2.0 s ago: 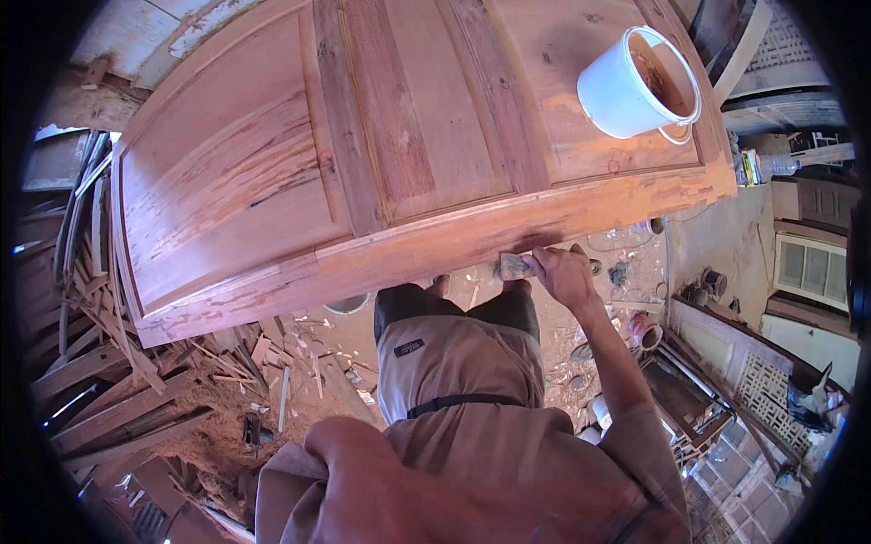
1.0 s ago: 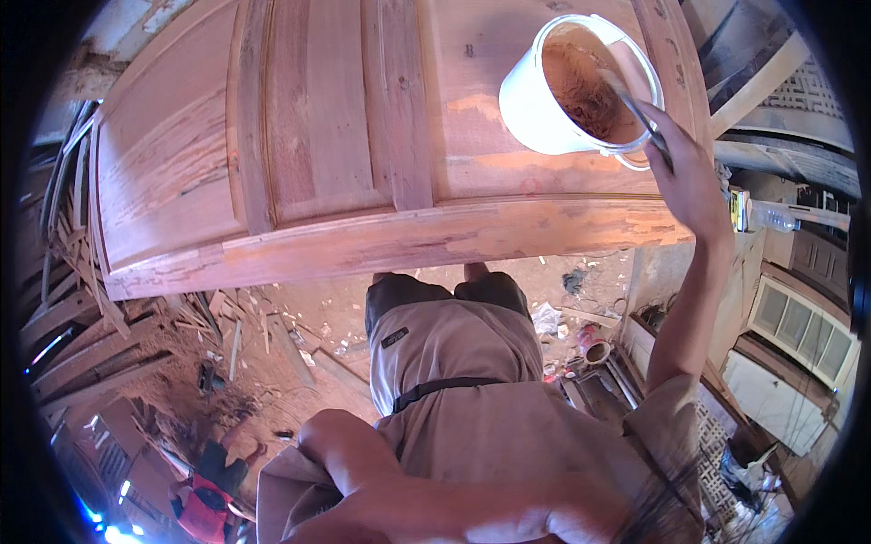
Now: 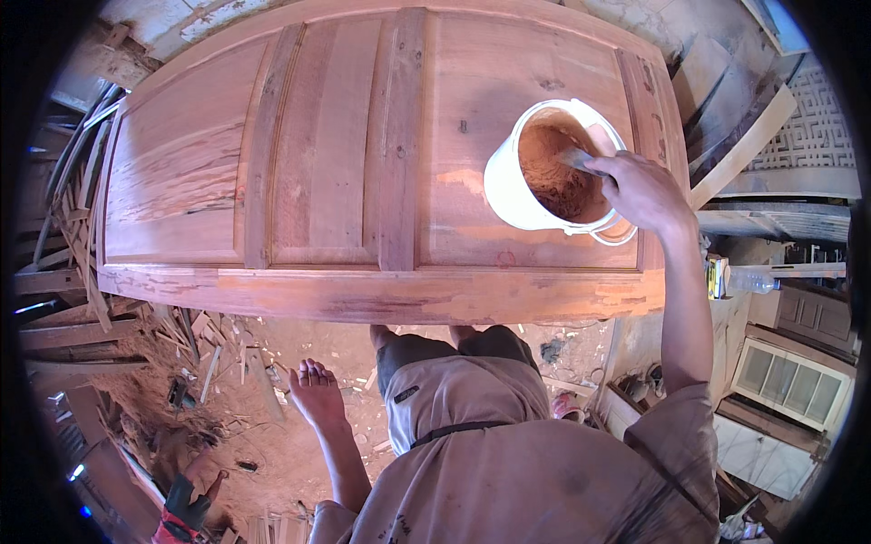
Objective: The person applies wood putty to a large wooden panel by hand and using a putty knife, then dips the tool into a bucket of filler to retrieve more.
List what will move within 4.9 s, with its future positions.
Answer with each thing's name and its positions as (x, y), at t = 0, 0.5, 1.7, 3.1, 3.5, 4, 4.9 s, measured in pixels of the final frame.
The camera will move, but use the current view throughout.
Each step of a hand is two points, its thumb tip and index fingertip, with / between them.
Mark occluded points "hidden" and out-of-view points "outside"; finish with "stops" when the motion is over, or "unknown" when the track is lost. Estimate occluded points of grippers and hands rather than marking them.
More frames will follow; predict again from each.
metal putty knife: (588, 163) (570, 157) (596, 164) (613, 259) (447, 331) (431, 328) (409, 324)
left hand: (289, 368)/(303, 363) (301, 366)/(314, 364) (308, 351)/(319, 346) (268, 346)/(276, 344) (202, 264)/(202, 263) (225, 255)/(210, 245) (231, 252)/(214, 240)
right hand: (604, 181)/(591, 168) (589, 166)/(572, 156) (607, 172)/(606, 181) (624, 259)/(612, 223) (450, 343)/(463, 315) (425, 341)/(435, 316) (401, 334)/(413, 312)

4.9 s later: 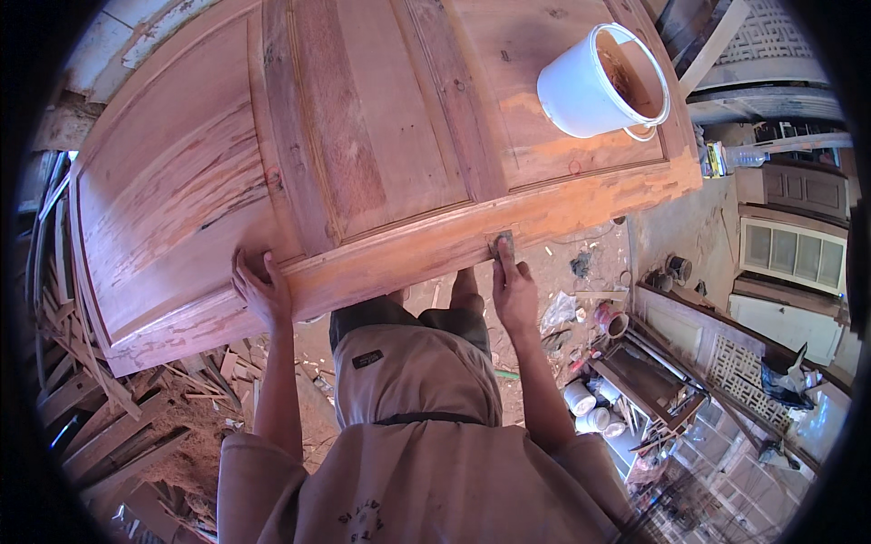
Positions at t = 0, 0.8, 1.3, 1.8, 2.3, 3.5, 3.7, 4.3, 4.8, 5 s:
metal putty knife: (504, 256) (488, 269) (486, 251) (536, 235) (509, 268) (455, 275) (449, 275) (421, 276) (538, 236) (506, 267)
right hand: (498, 269)/(504, 242) (485, 285)/(490, 258) (497, 265)/(472, 248) (548, 246)/(526, 230) (506, 276)/(505, 248) (448, 287)/(454, 256) (440, 291)/(446, 261) (428, 294)/(418, 266) (538, 251)/(528, 231) (505, 276)/(502, 248)

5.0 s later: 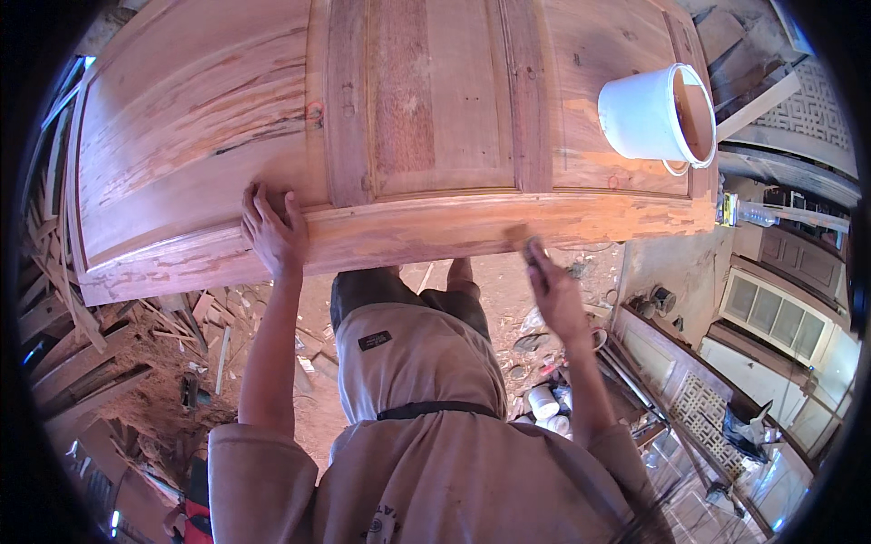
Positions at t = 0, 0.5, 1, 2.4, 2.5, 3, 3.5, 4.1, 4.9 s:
metal putty knife: (536, 261) (485, 264) (468, 262) (523, 302) (523, 303) (511, 305) (380, 249) (371, 229) (381, 249)
left hand: (292, 193)/(264, 183) (288, 193)/(262, 185) (291, 192)/(264, 183) (289, 193)/(262, 184) (289, 191)/(263, 182) (280, 193)/(260, 180) (189, 209)/(171, 206) (195, 211)/(177, 206) (196, 207)/(179, 203)
right hand: (533, 270)/(536, 241) (479, 276)/(490, 245) (457, 272)/(469, 243) (539, 277)/(522, 263) (540, 279)/(522, 276) (517, 281)/(507, 264) (372, 264)/(387, 227) (365, 255)/(377, 219) (374, 261)/(378, 226)

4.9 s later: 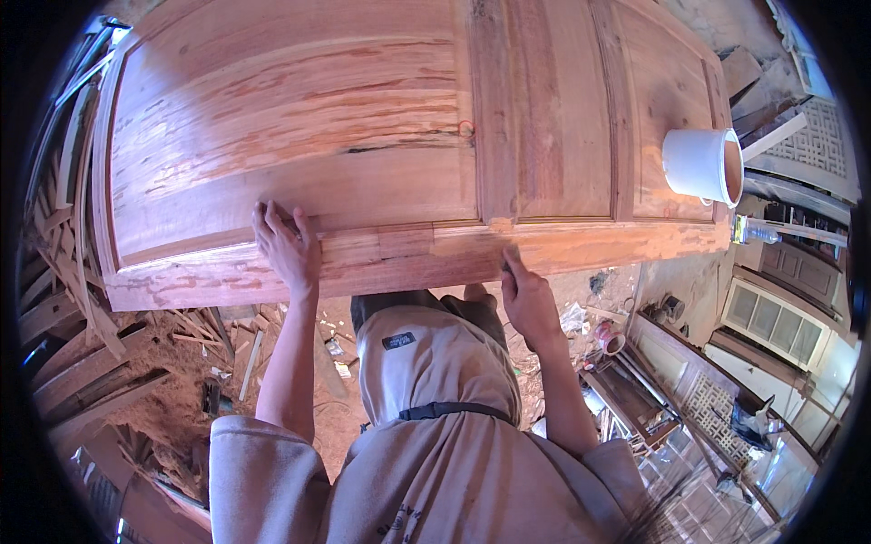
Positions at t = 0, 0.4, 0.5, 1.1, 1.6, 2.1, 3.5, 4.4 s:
metal putty knife: (510, 264) (499, 247) (496, 252) (496, 231) (507, 244) (518, 237) (507, 228) (528, 250)
right hand: (504, 274)/(508, 243) (489, 258)/(504, 227) (489, 265)/(503, 234) (491, 248)/(500, 218) (501, 258)/(516, 226) (516, 253)/(522, 224) (512, 248)/(496, 221) (526, 265)/(530, 232)

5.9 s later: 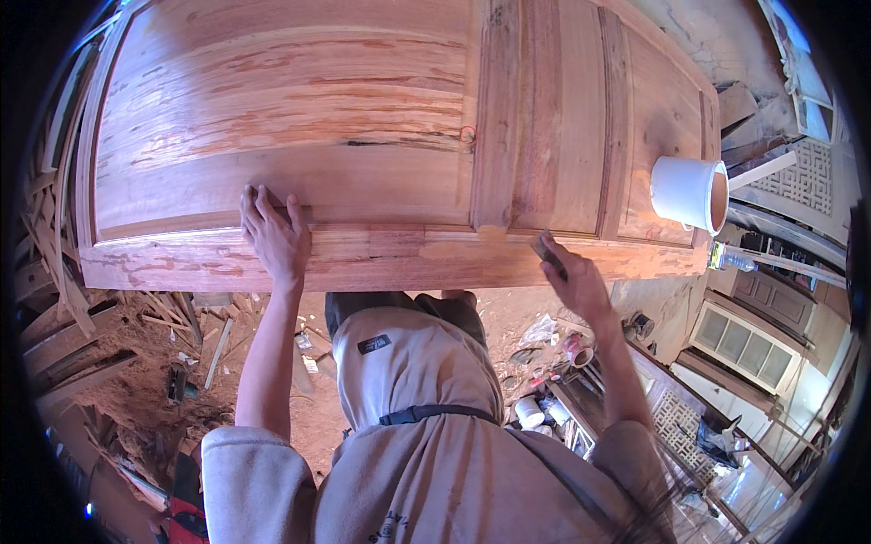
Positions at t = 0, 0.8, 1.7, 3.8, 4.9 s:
metal putty knife: (550, 254) (533, 292) (561, 309) (701, 206) (692, 169)
left hand: (292, 197)/(260, 186) (282, 195)/(257, 185) (276, 197)/(250, 188) (451, 322)/(442, 318) (456, 327)/(451, 323)
right hand: (544, 269)/(543, 239) (533, 294)/(519, 302) (569, 305)/(556, 312) (706, 227)/(704, 206) (695, 180)/(691, 177)

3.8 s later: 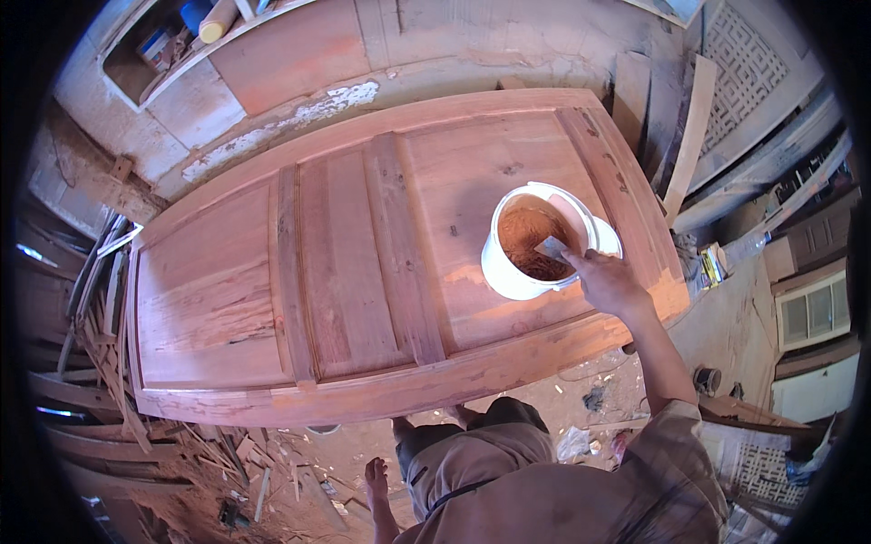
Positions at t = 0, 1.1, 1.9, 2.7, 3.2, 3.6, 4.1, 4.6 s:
metal putty knife: (561, 253) (531, 219) (562, 230) (571, 230) (576, 261) (570, 247) (593, 253) (538, 322)
left hand: (376, 459)/(378, 457) (386, 463)/(389, 461) (392, 460)/(396, 458) (389, 456)/(392, 455) (384, 455)/(388, 454) (389, 452)/(391, 451) (392, 456)/(393, 455) (374, 466)/(374, 466)
right hand: (585, 274)/(569, 250) (540, 229)/(541, 227) (571, 234)/(568, 232) (577, 251)/(588, 238) (585, 263)/(572, 252) (579, 270)/(584, 253) (591, 270)/(600, 241) (554, 318)/(536, 298)

